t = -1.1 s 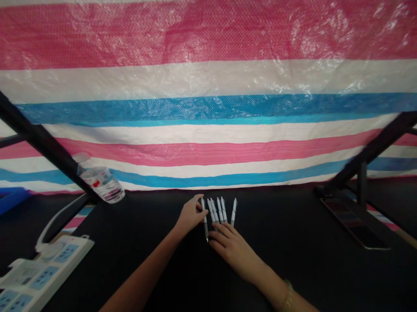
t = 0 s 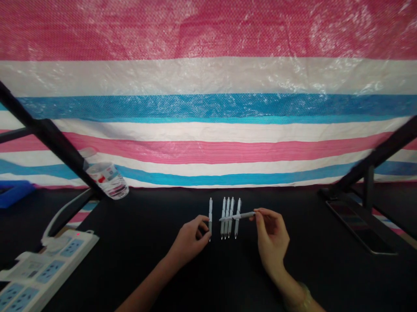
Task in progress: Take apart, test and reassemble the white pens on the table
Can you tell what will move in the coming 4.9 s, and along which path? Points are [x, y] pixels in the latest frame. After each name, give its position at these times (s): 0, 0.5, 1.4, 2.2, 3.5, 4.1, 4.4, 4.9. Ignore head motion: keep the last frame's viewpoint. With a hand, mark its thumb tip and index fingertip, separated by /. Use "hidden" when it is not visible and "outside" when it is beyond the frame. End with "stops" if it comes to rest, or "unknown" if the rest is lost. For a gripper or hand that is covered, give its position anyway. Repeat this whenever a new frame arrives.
white pen with grey grip: [238, 217] [225, 240] [220, 252] [220, 252] stops
left hand: [209, 234]/[211, 224] [209, 232]/[208, 238] [201, 241]/[199, 256] [199, 241]/[197, 255] [199, 238]/[196, 252] [197, 239]/[196, 251] [197, 238]/[195, 250] [200, 237]/[200, 245]
right hand: [258, 214]/[260, 212] [252, 239]/[247, 241] [241, 248]/[237, 270] [242, 247]/[240, 267] [241, 253]/[237, 250] [236, 256]/[235, 259] [235, 256]/[233, 257] [238, 252]/[234, 278]

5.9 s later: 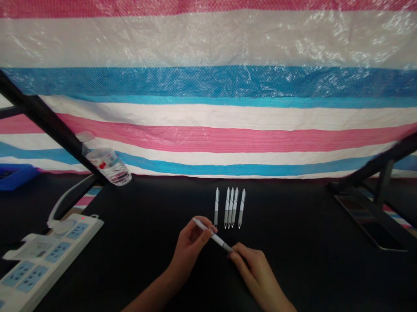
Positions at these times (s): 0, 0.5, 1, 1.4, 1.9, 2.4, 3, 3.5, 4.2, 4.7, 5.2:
white pen with grey grip: [215, 237] [211, 242] [209, 238] [209, 240] [210, 215] [211, 210] [213, 206] stops
white pen with grey grip: [227, 207] [227, 207] [227, 207] [227, 207] [227, 207] [227, 207] [228, 212] [250, 241] [233, 241] [231, 244] [229, 241]
left hand: [210, 228]/[210, 226] [211, 224]/[206, 212] [208, 222]/[200, 208] [209, 222]/[202, 211] [214, 202]/[212, 191] [211, 211]/[214, 198] [218, 230]/[223, 223] [220, 261]/[225, 223] [219, 242]/[215, 239] [216, 239]/[210, 239] [214, 237]/[209, 236]
right hand: [230, 252]/[231, 268] [229, 253]/[222, 257] [229, 252]/[222, 257] [229, 252]/[222, 258] [230, 251]/[225, 260] [235, 244]/[231, 246] [224, 238]/[222, 240] [268, 238]/[270, 242] [249, 243]/[242, 246] [245, 251]/[240, 246] [252, 241]/[250, 259]

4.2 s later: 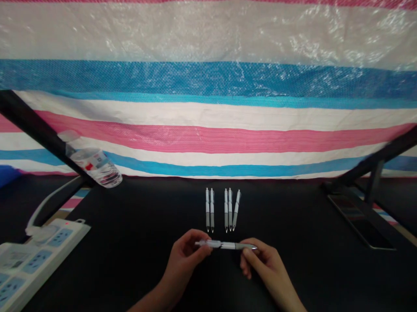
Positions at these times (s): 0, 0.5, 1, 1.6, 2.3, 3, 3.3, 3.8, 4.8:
left hand: [212, 247]/[208, 243] [209, 244]/[203, 244] [207, 242]/[202, 241] [206, 242]/[202, 241] [206, 241]/[202, 241] [203, 236]/[198, 237] [202, 236]/[198, 238] [204, 239]/[200, 240] [205, 240]/[200, 241]
right hand: [243, 247]/[236, 249] [238, 255]/[234, 249] [246, 244]/[244, 263] [246, 242]/[246, 259] [248, 241]/[247, 257] [267, 240]/[266, 243] [267, 240]/[266, 243] [248, 246]/[244, 251] [245, 249]/[243, 242]

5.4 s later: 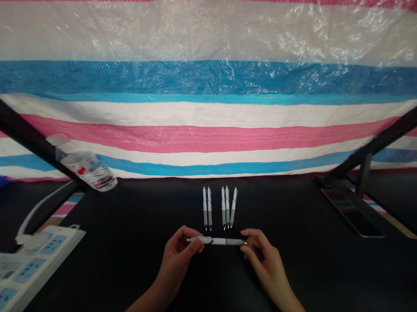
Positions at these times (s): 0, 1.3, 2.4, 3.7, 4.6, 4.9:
white pen with grey grip: [218, 241] [204, 243] [204, 245] [200, 212] [204, 209] [204, 209]
white pen with grey grip: [223, 208] [223, 208] [223, 208] [223, 208] [220, 214] [220, 228]
left hand: [203, 238]/[199, 239] [199, 228]/[189, 208] [199, 228]/[191, 218] [199, 221]/[197, 208] [206, 241]/[208, 229] [204, 239]/[206, 230]
right hand: [243, 244]/[240, 242] [226, 260]/[217, 246] [225, 257]/[216, 255] [228, 259]/[217, 259] [222, 243]/[216, 237] [225, 257]/[217, 260]

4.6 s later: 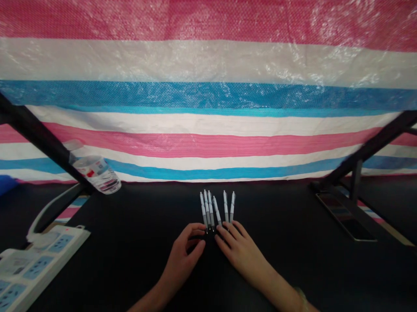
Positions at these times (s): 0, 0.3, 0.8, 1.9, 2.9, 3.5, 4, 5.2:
white pen with grey grip: [218, 217] [218, 228] [225, 248] [219, 246] [217, 245] [217, 240] [220, 243] [215, 242]
left hand: [205, 241]/[208, 230] [203, 240]/[206, 231] [216, 254]/[216, 246] [208, 243]/[207, 248] [206, 242]/[205, 247] [200, 238]/[199, 243] [206, 241]/[204, 246] [205, 240]/[203, 244]
right hand: [220, 245]/[214, 240] [223, 257]/[216, 260] [243, 240]/[247, 243] [240, 242]/[241, 267] [239, 243]/[238, 251] [256, 237]/[255, 240] [248, 241]/[248, 243] [236, 247]/[232, 247]

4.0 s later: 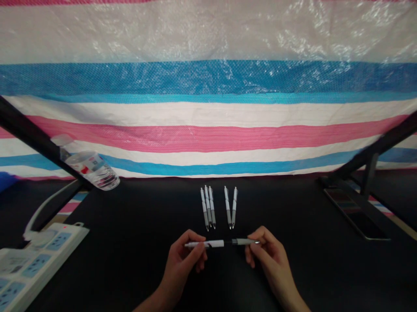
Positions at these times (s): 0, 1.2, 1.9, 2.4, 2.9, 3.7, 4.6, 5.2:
white pen with grey grip: [221, 244] [216, 242] [217, 247] [216, 245] [203, 244] [201, 245] [197, 209] [199, 209]
left hand: [206, 241]/[204, 245] [205, 240]/[204, 243] [206, 243]/[205, 243] [205, 239]/[205, 240] [202, 231]/[197, 209] [202, 229]/[194, 211] [202, 199]/[195, 185] [200, 226]/[201, 214]
right hand: [251, 241]/[251, 243] [238, 247]/[234, 245] [240, 243]/[247, 288] [233, 249]/[242, 273] [225, 257]/[220, 260] [225, 258]/[220, 263] [224, 254]/[219, 256] [226, 237]/[220, 221]

